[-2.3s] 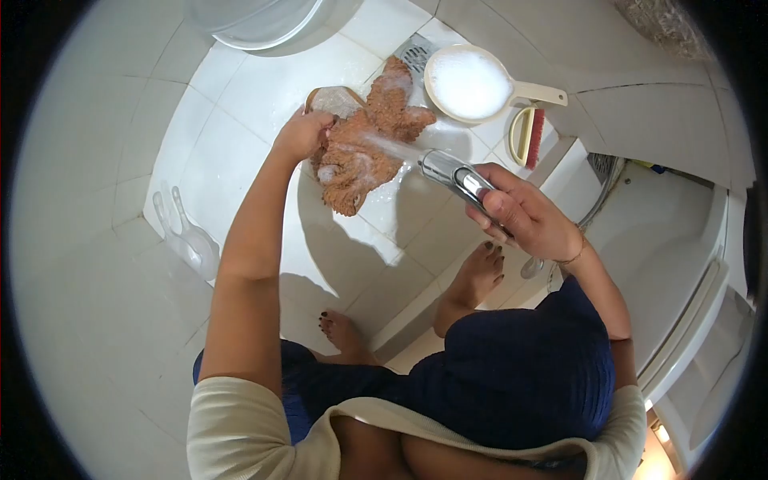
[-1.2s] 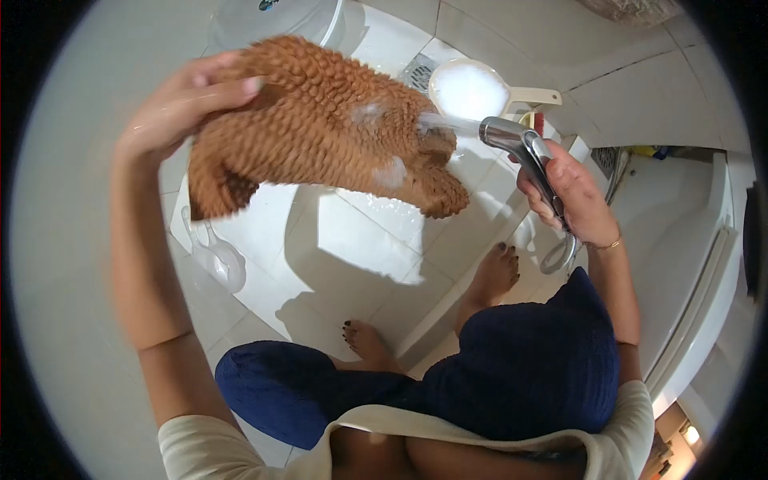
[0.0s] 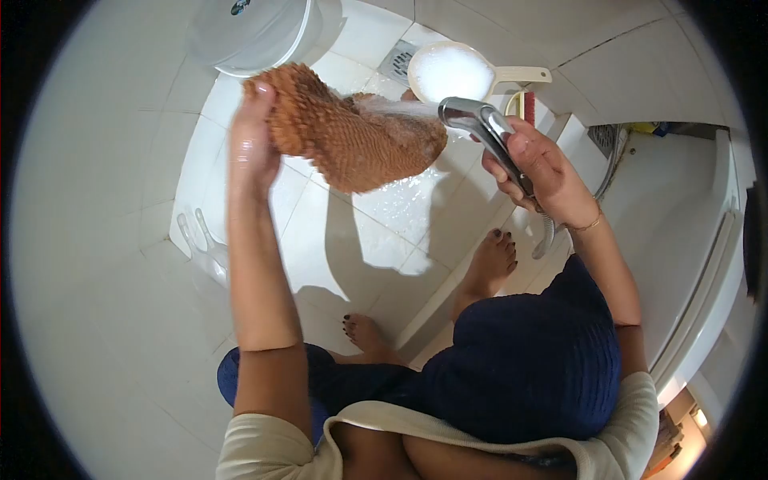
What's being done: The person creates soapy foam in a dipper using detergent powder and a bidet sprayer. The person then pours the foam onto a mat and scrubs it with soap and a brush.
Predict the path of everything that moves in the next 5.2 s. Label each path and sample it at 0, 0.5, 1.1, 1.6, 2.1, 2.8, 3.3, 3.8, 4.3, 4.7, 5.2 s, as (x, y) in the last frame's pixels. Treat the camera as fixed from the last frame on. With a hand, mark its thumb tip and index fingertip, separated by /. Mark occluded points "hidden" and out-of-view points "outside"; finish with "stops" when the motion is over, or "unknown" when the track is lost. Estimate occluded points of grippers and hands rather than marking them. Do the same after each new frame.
brown chenille mat: (346, 134) (224, 41) (313, 165) (327, 174) (346, 192) (315, 163) (351, 168) (355, 169) (343, 171) (333, 168) (342, 161)
chrome bidet sprayer: (486, 127) (507, 112) (485, 124) (468, 136) (474, 140) (469, 128) (472, 135) (425, 174) (443, 141) (452, 177) (494, 163)
right hand: (511, 135)/(477, 136) (539, 117)/(505, 127) (508, 118)/(479, 133) (473, 132)/(453, 142) (483, 132)/(462, 141) (475, 124)/(457, 131) (475, 137)/(457, 135) (430, 174)/(416, 169) (437, 158)/(422, 157) (458, 177)/(446, 182) (495, 156)/(492, 176)

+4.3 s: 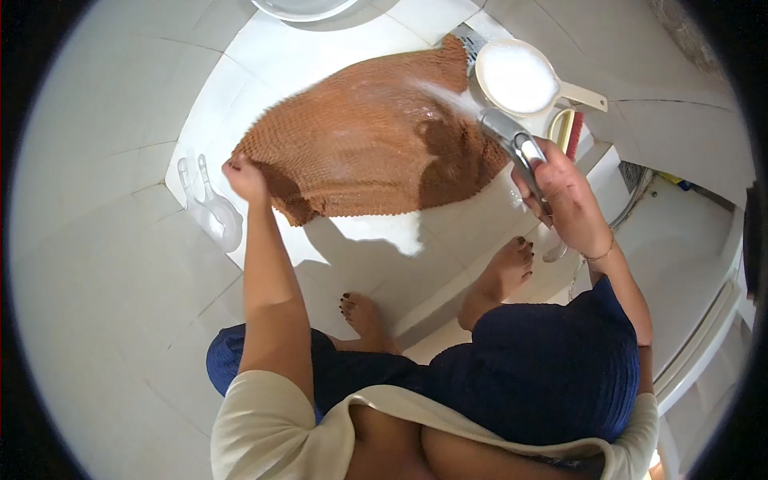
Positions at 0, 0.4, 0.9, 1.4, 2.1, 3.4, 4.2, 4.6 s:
chrome bidet sprayer: (518, 144) (514, 181) (544, 175) (496, 134) stops
cream plastic dipper: (517, 78) (517, 78) (517, 78) (517, 78) (463, 88) (531, 71) (525, 76) (525, 76)
left hand: (254, 147)/(241, 152) (400, 150)/(399, 130) (470, 131)/(469, 124) (461, 168)/(481, 159) (420, 92)/(433, 92) (383, 143)/(373, 131) (407, 147)/(407, 148) (411, 156)/(410, 154)
right hand: (535, 168)/(506, 157) (538, 188)/(516, 188) (555, 171)/(543, 189) (567, 83)/(576, 83) (520, 86)/(542, 97) (562, 100)/(570, 112) (509, 75)/(509, 79) (511, 83)/(512, 81)

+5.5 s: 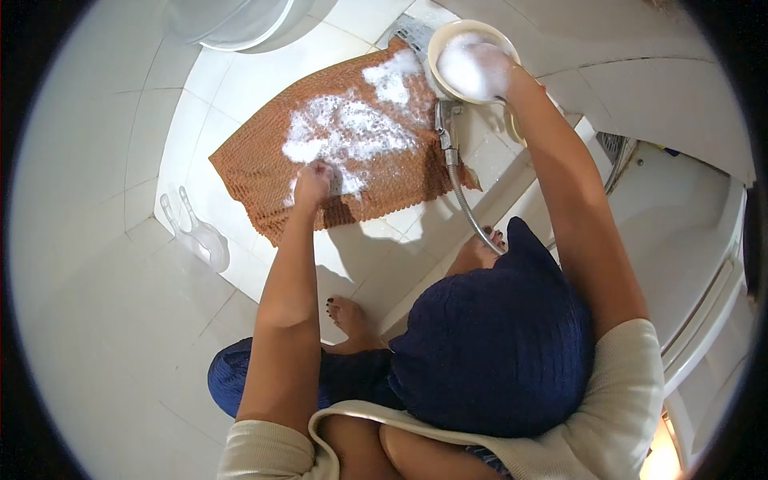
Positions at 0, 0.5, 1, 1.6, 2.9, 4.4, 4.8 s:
brown chenille mat: (338, 140) (338, 140) (344, 137) (349, 134) (347, 140) (361, 132) (361, 130)
cream scrub brush with red bristles: (538, 89) (538, 89) (538, 89) (515, 104) (257, 212) (322, 156) (338, 117)
left hand: (331, 166)/(329, 167) (421, 107)/(398, 100) (397, 63)/(395, 58) (277, 228)/(274, 228) (283, 250)/(285, 256) (276, 250)/(276, 240) (280, 251)/(277, 242)
right hand: (453, 63)/(451, 60) (465, 178)/(457, 154) (508, 143)/(513, 126) (539, 127)/(545, 111) (281, 208)/(275, 185) (316, 184)/(332, 166) (325, 135)/(341, 108)

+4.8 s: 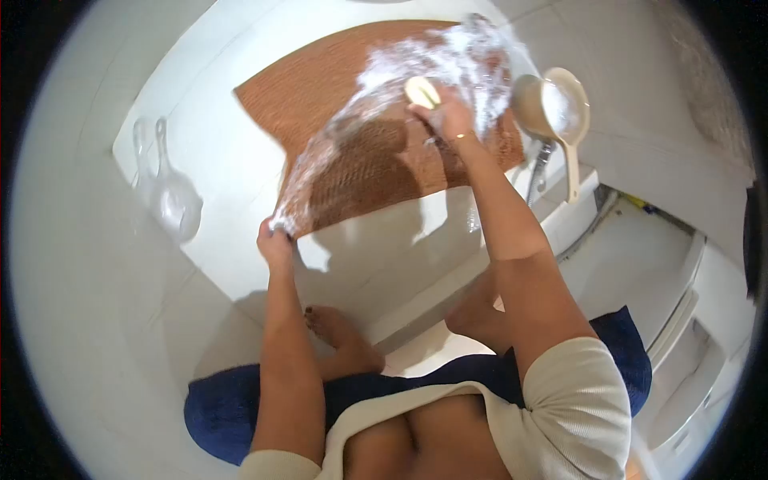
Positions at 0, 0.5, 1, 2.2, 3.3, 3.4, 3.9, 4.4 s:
brown chenille mat: (384, 120) (403, 110) (386, 115) (389, 120) (392, 117) (381, 115) (379, 117) (382, 112)
cream scrub brush with red bristles: (425, 97) (434, 115) (434, 115) (423, 111) (324, 210) (445, 149) (443, 136) (478, 135)
left hand: (280, 229)/(277, 216) (303, 137)/(286, 134) (293, 114)/(271, 117) (302, 182)/(276, 172) (279, 182)/(281, 181) (269, 187)/(274, 186) (294, 187)/(287, 180) (297, 189)/(292, 179)
right hand: (407, 109)/(427, 90) (561, 95)/(554, 88) (490, 37)/(468, 35) (426, 123)/(431, 99) (341, 207)/(352, 188) (429, 161)/(443, 147) (427, 149)/(432, 129) (446, 153)/(447, 135)

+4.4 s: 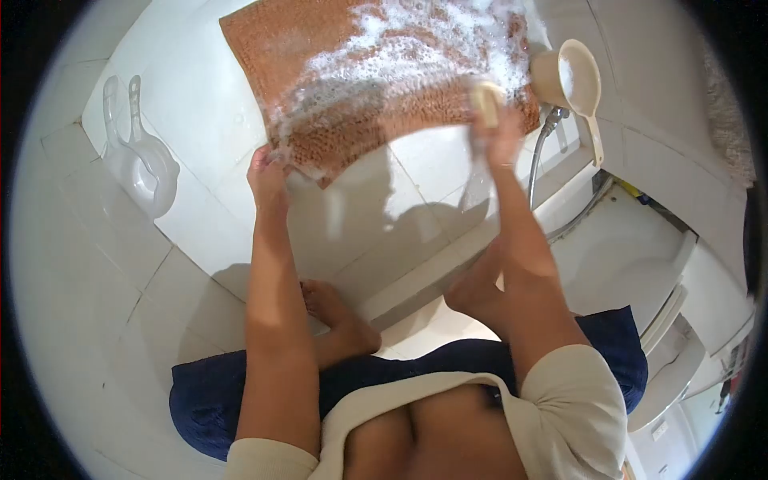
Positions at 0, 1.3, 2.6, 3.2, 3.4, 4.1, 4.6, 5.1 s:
brown chenille mat: (382, 70) (391, 72) (385, 79) (388, 81) (383, 86) (379, 83) (378, 80) (379, 69)
cream scrub brush with red bristles: (486, 104) (310, 146) (436, 9) (343, 94) (346, 148) (489, 77) (435, 11) (301, 5)
left hand: (279, 155)/(274, 144) (281, 159)/(277, 153) (252, 167)/(244, 161) (260, 171)/(247, 162) (255, 176)/(243, 166) (260, 170)/(243, 160) (255, 170)/(251, 163) (255, 166)/(251, 156)
right hand: (450, 120)/(454, 101) (322, 160)/(311, 136) (417, 16)/(436, 1) (359, 99)/(376, 69) (359, 160)/(355, 135) (483, 82)/(495, 63) (415, 18)/outside (297, 21)/(295, 3)

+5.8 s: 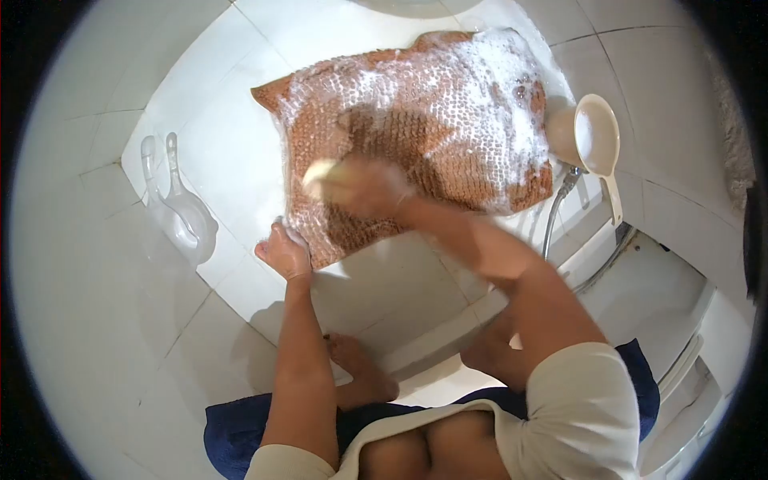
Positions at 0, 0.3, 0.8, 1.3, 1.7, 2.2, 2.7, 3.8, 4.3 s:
brown chenille mat: (410, 134) (418, 139) (418, 141) (413, 142) (408, 140) (403, 144) (401, 149) (403, 157) (405, 156)
cream scrub brush with red bristles: (326, 180) (421, 92) (456, 109) (483, 88) (462, 68) (476, 70) (399, 88) (287, 180) (297, 144)
left hand: (289, 231)/(280, 221) (291, 228)/(282, 219) (289, 227)/(283, 218) (291, 229)/(281, 216) (288, 225)/(281, 215) (317, 146)/(308, 158) (330, 147)/(315, 152) (289, 209)/(289, 210) (291, 207)/(289, 208)
right hand: (328, 190)/(316, 178) (408, 99)/(416, 95) (447, 120)/(458, 109) (459, 102)/(484, 86) (452, 80)/(461, 61) (469, 87)/(488, 67) (373, 102)/(410, 81) (302, 171)/(324, 150) (321, 125)/(335, 109)

